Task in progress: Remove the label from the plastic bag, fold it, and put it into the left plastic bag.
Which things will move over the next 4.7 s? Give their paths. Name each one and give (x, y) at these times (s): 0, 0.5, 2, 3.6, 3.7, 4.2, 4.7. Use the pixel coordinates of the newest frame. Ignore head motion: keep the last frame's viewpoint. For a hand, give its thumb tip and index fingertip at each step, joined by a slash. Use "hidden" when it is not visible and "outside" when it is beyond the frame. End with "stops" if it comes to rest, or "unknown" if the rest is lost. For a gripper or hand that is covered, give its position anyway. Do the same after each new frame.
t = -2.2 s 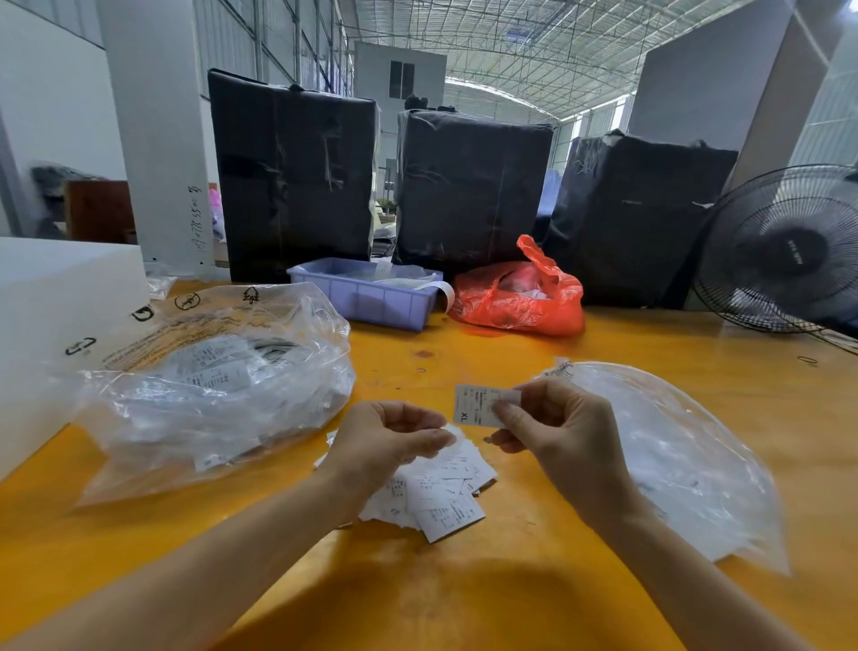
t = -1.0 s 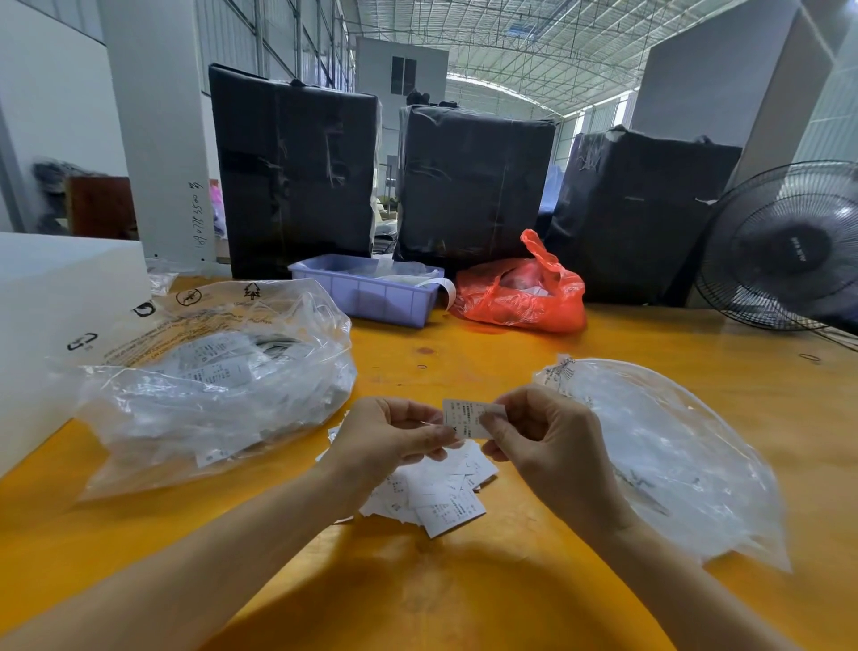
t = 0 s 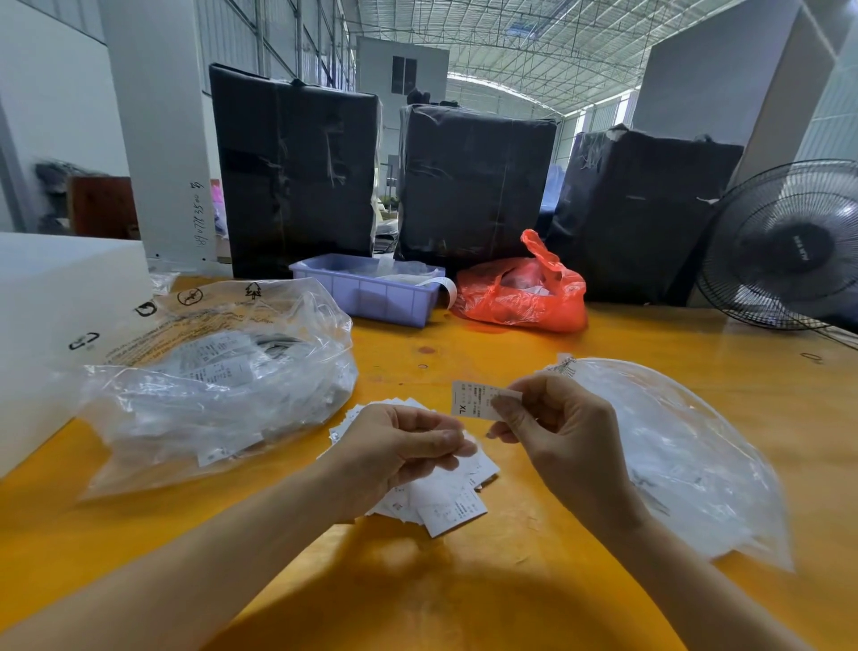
white printed label (XL): (484, 401) (479, 411) (457, 443) hidden hidden hidden hidden
left hand: (461, 441)/(463, 430) (466, 443)/(468, 434) (459, 404)/(464, 416) (269, 335)/(259, 311) (348, 328)/(339, 307) (454, 433)/(449, 415) (419, 406)/(409, 414)
right hand: (492, 401)/(501, 402) (487, 407)/(496, 410) (475, 411)/(460, 395) (627, 374)/(629, 368) (603, 357)/(607, 352) (479, 397)/(475, 402) (433, 450)/(438, 402)

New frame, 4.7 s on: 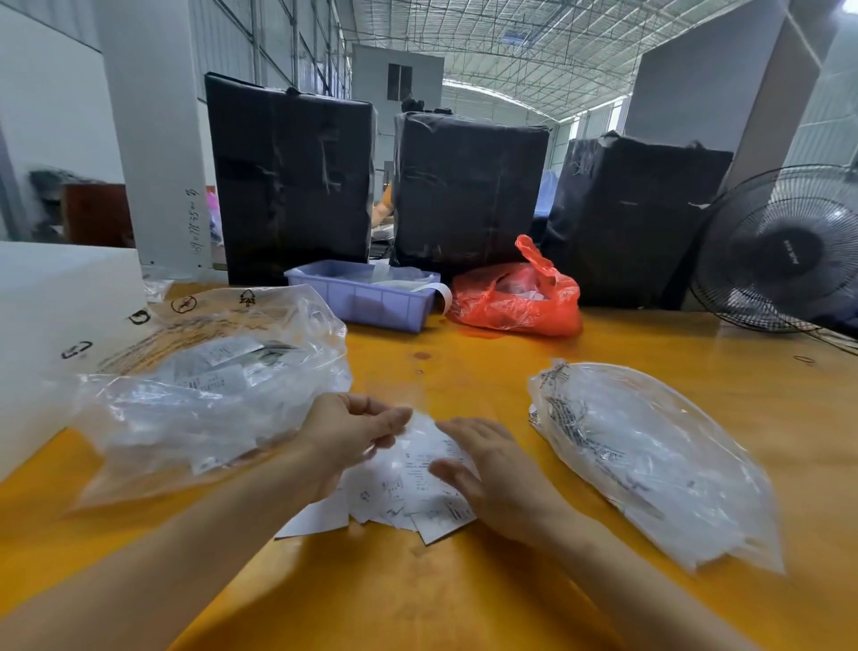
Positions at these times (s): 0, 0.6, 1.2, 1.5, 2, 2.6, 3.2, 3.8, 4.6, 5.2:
white printed label (L): hidden hidden hidden hidden (481, 440) (503, 399) (483, 396) (472, 405) (479, 401) (477, 411)
left hand: (413, 412)/(404, 420) (455, 453)/(446, 457) (407, 415)/(407, 421) (391, 417)/(395, 410) (405, 417)/(403, 414) (453, 445)/(437, 427) (470, 450)/(455, 432) (467, 454)/(459, 437) (466, 453)/(460, 441) (456, 447)/(449, 436)
right hand: (427, 456)/(432, 408) (534, 376)/(533, 370) (558, 375)/(555, 376) (405, 442)/(463, 443) (463, 408)/(472, 407) (495, 399)/(513, 359) (479, 382)/(487, 386) (469, 392)/(478, 395) (473, 388)/(484, 390) (468, 401)/(476, 401)

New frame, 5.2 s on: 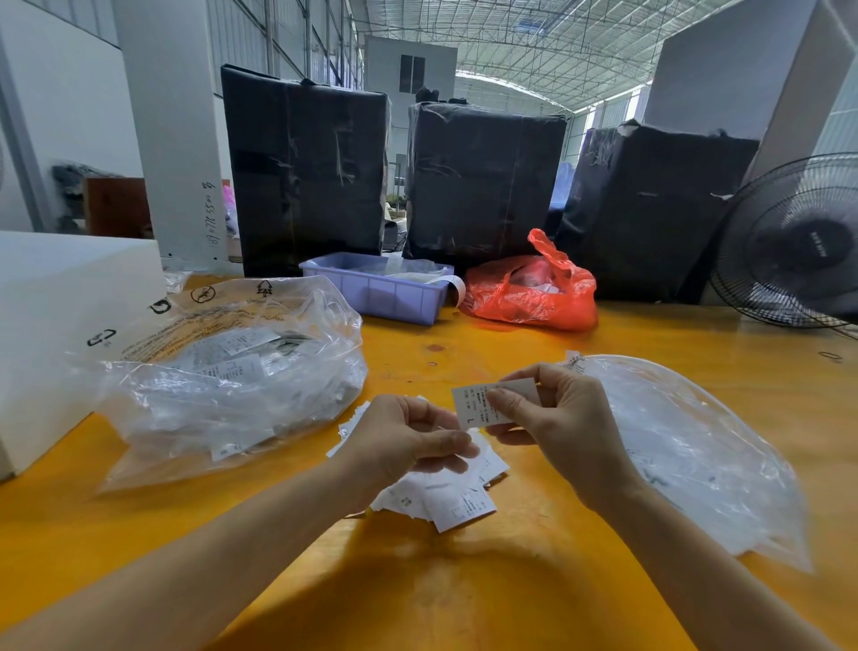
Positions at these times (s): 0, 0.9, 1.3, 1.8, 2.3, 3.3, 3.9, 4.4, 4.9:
white printed label (L): (493, 403) (489, 409) (488, 419) (497, 414) (502, 400) (494, 407) (507, 393) (500, 408) (493, 416)
left hand: (472, 438)/(465, 427) (475, 443)/(463, 420) (472, 444)/(462, 420) (460, 423)/(463, 420) (470, 432)/(469, 423) (476, 432)/(483, 427) (470, 424)/(470, 430) (466, 438)/(472, 436) (475, 438)/(476, 437)
right hand: (485, 392)/(493, 392) (479, 398)/(491, 401) (474, 421)/(482, 419) (488, 416)/(498, 417) (487, 402)/(501, 396) (481, 408)/(493, 405) (492, 399)/(493, 373) (478, 410)/(483, 402) (477, 415)/(473, 406)

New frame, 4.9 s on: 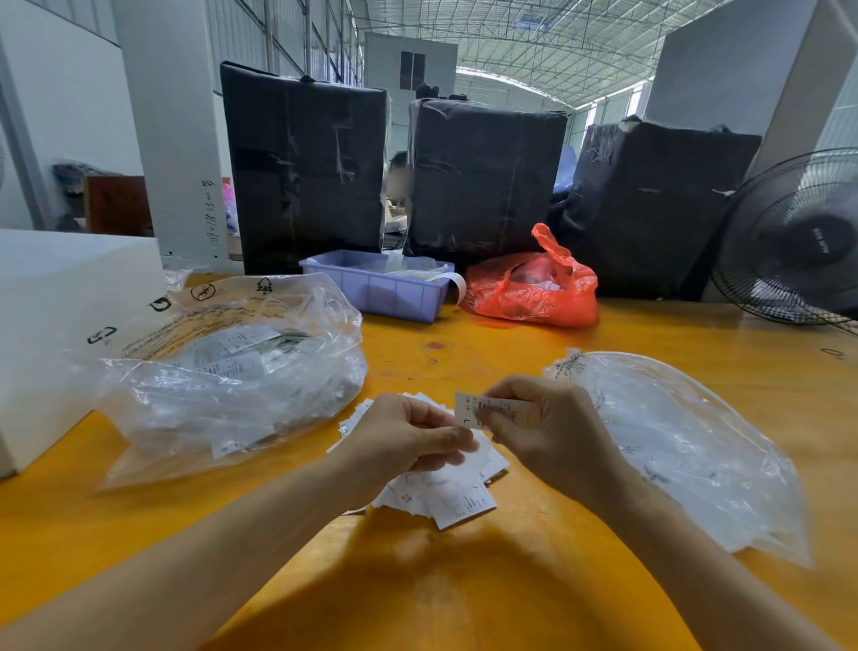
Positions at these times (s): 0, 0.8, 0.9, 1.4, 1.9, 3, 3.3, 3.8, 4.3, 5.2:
white printed label (L): (493, 413) (494, 431) (494, 427) (495, 419) (509, 396) (502, 414) (501, 415) (497, 426) (497, 432) (505, 422)
left hand: (475, 435)/(476, 434) (468, 427)/(458, 414) (464, 419)/(453, 406) (461, 399)/(435, 375) (467, 406)/(440, 383) (470, 409)/(446, 387) (467, 409)/(441, 386) (461, 421)/(438, 385) (466, 428)/(443, 389) (477, 428)/(441, 388)
right hand: (477, 412)/(473, 403) (483, 427)/(480, 421) (485, 424)/(482, 424) (488, 413)/(488, 419) (497, 387)/(500, 393) (491, 404)/(493, 407) (489, 407)/(494, 410) (486, 421)/(486, 417) (482, 428)/(482, 422) (483, 411)/(488, 413)

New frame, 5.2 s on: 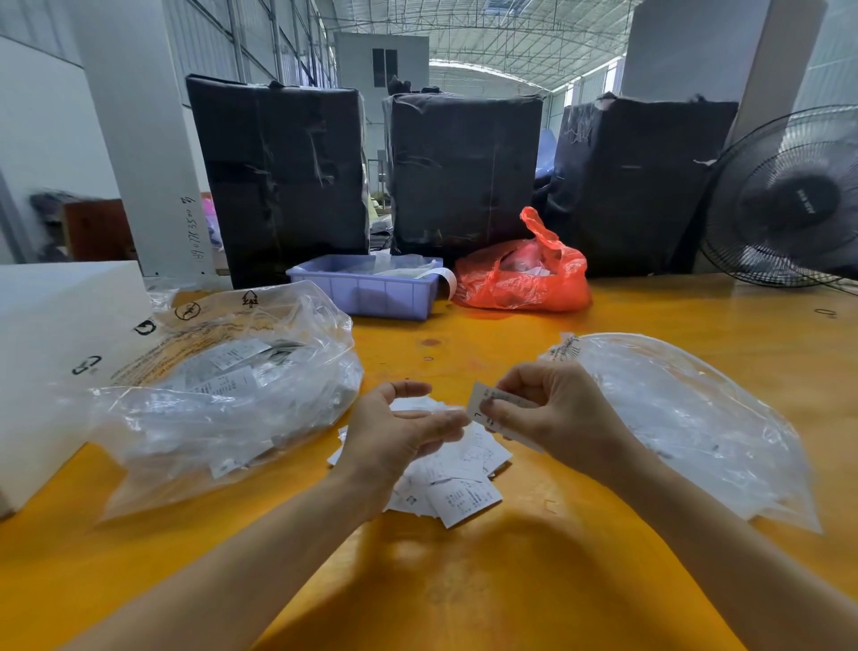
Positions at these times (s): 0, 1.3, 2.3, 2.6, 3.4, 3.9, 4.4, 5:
white printed label (L): (503, 413) (505, 463) (512, 411) (504, 424) (499, 430) (493, 421) (487, 440) (475, 420)
left hand: (474, 422)/(436, 385) (465, 424)/(433, 372) (459, 399)/(465, 408) (462, 401)/(470, 414) (467, 404)/(475, 421) (467, 401)/(479, 420) (468, 396)/(487, 430) (469, 406)/(478, 409)
right hand: (480, 405)/(485, 406) (455, 425)/(464, 444) (483, 393)/(488, 376) (474, 406)/(479, 415) (477, 409)/(463, 418) (477, 410)/(480, 386) (468, 446)/(467, 410) (478, 416)/(490, 369)

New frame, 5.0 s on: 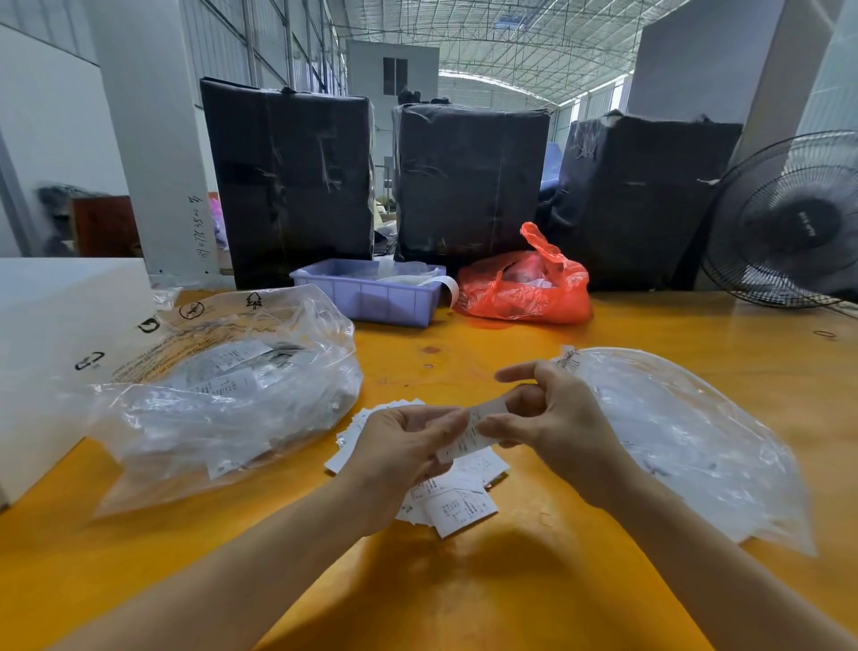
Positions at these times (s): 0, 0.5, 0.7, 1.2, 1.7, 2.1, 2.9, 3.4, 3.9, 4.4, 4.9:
white printed label (L): (473, 430) (461, 423) (453, 425) (460, 426) (471, 428) (447, 456) (453, 420) hidden hidden hidden hidden
left hand: (469, 416)/(476, 419) (457, 404)/(456, 394) (450, 400)/(449, 403) (458, 411)/(451, 424) (478, 454)/(464, 426) (471, 434)/(453, 409) (452, 413)/(448, 417) unknown
right hand: (476, 426)/(490, 379) (434, 450)/(433, 399) (469, 422)/(462, 388) (462, 419)/(458, 387) (481, 401)/(471, 385) (463, 409)/(454, 420) (488, 394)/(485, 395) (663, 419)/(662, 420) (641, 395)/(663, 418) (514, 367)/(520, 375) (462, 400)/(462, 371)

